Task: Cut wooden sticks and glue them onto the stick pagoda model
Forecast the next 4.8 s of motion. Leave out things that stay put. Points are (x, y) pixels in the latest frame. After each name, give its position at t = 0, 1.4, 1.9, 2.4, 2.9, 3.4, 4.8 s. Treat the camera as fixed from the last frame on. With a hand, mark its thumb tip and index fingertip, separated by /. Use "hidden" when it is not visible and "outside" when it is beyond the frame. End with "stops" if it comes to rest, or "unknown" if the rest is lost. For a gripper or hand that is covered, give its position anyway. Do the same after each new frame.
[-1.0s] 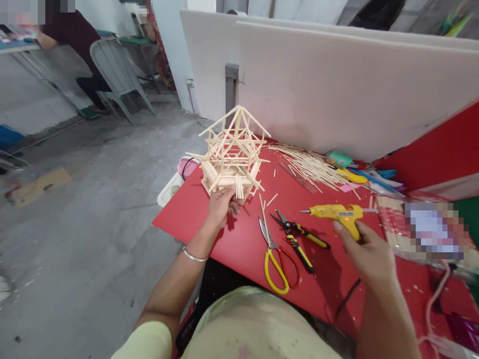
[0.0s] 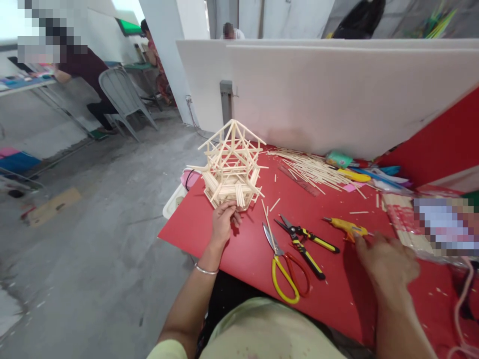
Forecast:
yellow hot glue gun: (350, 229) (335, 226) stops
right hand: (356, 231)/(362, 231) (242, 204)/(238, 187) stops

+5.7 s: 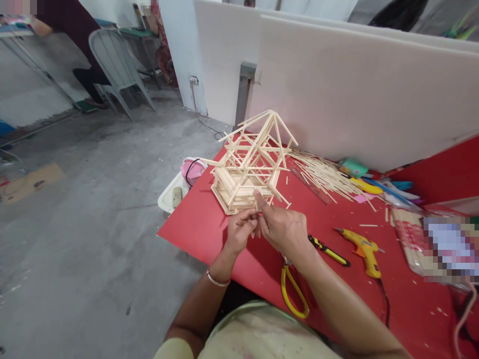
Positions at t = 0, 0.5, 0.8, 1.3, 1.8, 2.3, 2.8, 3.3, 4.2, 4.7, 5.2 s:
left hand: (256, 220)/(262, 214) (256, 221)/(261, 213) (256, 222)/(261, 214) (255, 222)/(261, 214) (255, 222)/(260, 214) (255, 219)/(260, 215) (256, 213)/(259, 223) unknown
right hand: (264, 214)/(259, 189) (263, 215)/(259, 191) (262, 215)/(258, 191) (262, 215)/(259, 190) (262, 215)/(261, 189) (265, 216)/(260, 190) (263, 215)/(258, 191) (263, 215)/(259, 190) (263, 215)/(259, 191) (263, 216)/(258, 192) (282, 224)/(274, 206)

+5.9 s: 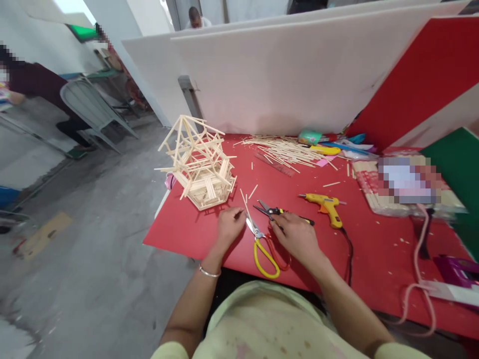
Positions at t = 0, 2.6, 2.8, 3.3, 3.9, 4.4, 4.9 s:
short wooden stick: (253, 191) (253, 191) (253, 191) (255, 195) (261, 203) (245, 223) (202, 210)
small wooden stick offcut: (251, 166) (260, 174) (263, 180) stops
left hand: (245, 213)/(247, 215) (255, 196)/(254, 198) (250, 194)/(251, 197) (252, 201)/(251, 202) (258, 209)/(259, 209) (244, 228)/(245, 224) (197, 214)/(206, 216)
right hand: (275, 222)/(273, 219) (261, 174)/(262, 172) (286, 188)/(283, 185) (286, 235)/(294, 216) (294, 233)/(297, 218) (255, 232)/(254, 235) (219, 247)/(224, 255)

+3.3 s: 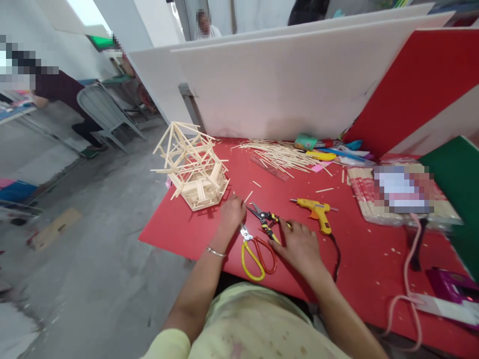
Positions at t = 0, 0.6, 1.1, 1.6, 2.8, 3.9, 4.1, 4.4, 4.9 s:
short wooden stick: (248, 197) (253, 206) (230, 225) (189, 210) (200, 216) (190, 197) (192, 195) stops
left hand: (243, 203)/(242, 205) (246, 211)/(248, 212) (226, 228)/(230, 224) (183, 213)/(193, 215) (197, 218)/(200, 221) (189, 196)/(194, 200) (193, 194)/(197, 200) stops
right hand: (273, 238)/(282, 220) (278, 237)/(283, 222) (238, 233)/(238, 236) (202, 245)/(207, 253) (199, 232)/(198, 240) (235, 239)/(233, 243) stops

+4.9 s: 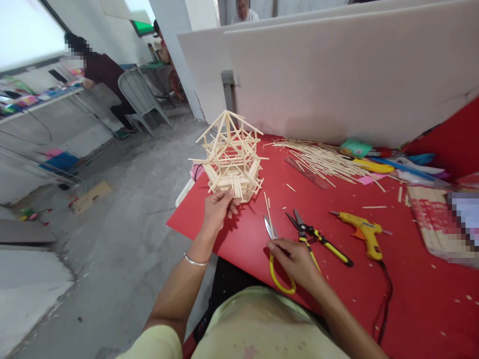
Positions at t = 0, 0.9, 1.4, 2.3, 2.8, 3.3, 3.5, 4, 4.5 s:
short wooden stick: (229, 189) (229, 189) (229, 189) (229, 190) (228, 189) (238, 199) (236, 205) (226, 201) (228, 197)
left hand: (234, 191)/(235, 201) (235, 191)/(234, 200) (235, 191)/(235, 200) (234, 191)/(234, 200) (232, 191)/(233, 201) (229, 207)/(232, 206) (226, 203)/(223, 192) (225, 196)/(226, 206) (230, 192)/(228, 202)
right hand: (273, 246)/(268, 250) (273, 247)/(267, 251) (277, 247)/(273, 247) (285, 243)/(280, 239) (240, 173)/(236, 170) (248, 194)/(253, 197) (246, 215)/(254, 227) (229, 200)/(226, 208) (230, 200)/(226, 210)

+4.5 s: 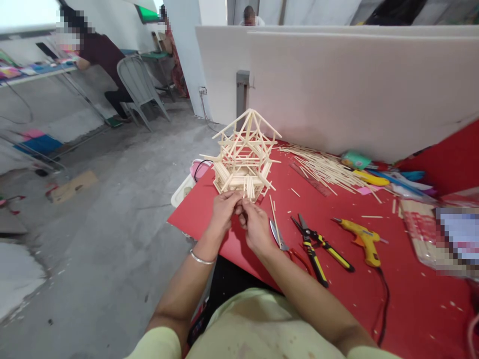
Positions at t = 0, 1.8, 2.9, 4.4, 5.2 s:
black and yellow cutting pliers: (308, 235) (308, 235) (308, 235) (308, 235) (339, 241)
short wooden stick: (242, 196) (246, 200) (246, 198) (245, 195) (290, 216)
left hand: (245, 192)/(241, 202) (246, 201)/(244, 202) (246, 201)/(247, 202) (249, 207)/(247, 205) (289, 231)/(285, 231)
right hand: (245, 200)/(240, 210) (248, 202)/(240, 207) (257, 226)/(247, 231) (268, 239)/(260, 241) (354, 265)/(330, 265)

